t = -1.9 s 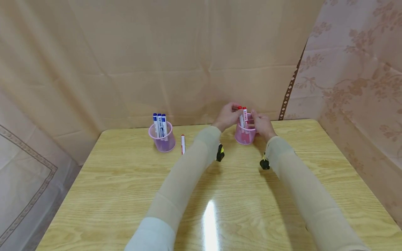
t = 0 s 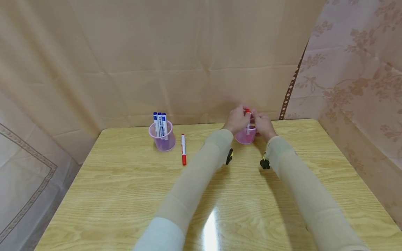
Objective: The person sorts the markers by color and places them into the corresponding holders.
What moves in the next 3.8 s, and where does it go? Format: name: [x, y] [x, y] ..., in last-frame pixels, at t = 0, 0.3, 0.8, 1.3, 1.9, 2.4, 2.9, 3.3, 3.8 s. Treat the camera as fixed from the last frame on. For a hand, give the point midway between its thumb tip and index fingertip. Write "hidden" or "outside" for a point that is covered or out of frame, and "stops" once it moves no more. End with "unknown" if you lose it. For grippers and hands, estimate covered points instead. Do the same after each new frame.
left hand: [250, 111] [247, 111] [247, 112] [247, 113] [246, 110] [244, 110] [243, 110] [239, 107] [224, 107]

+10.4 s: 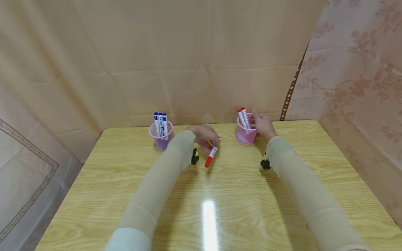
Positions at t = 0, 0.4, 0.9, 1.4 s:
white marker with red cap: [213, 153] [223, 151] [228, 150] [237, 137]
left hand: [219, 146] [228, 145] [236, 141] [242, 125]

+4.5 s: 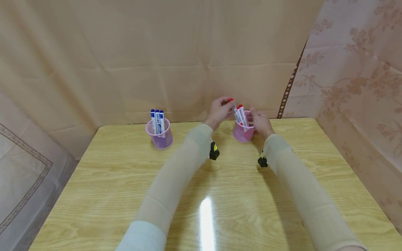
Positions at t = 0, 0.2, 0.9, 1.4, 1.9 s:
left hand: [234, 101] [236, 103] [238, 107] stops

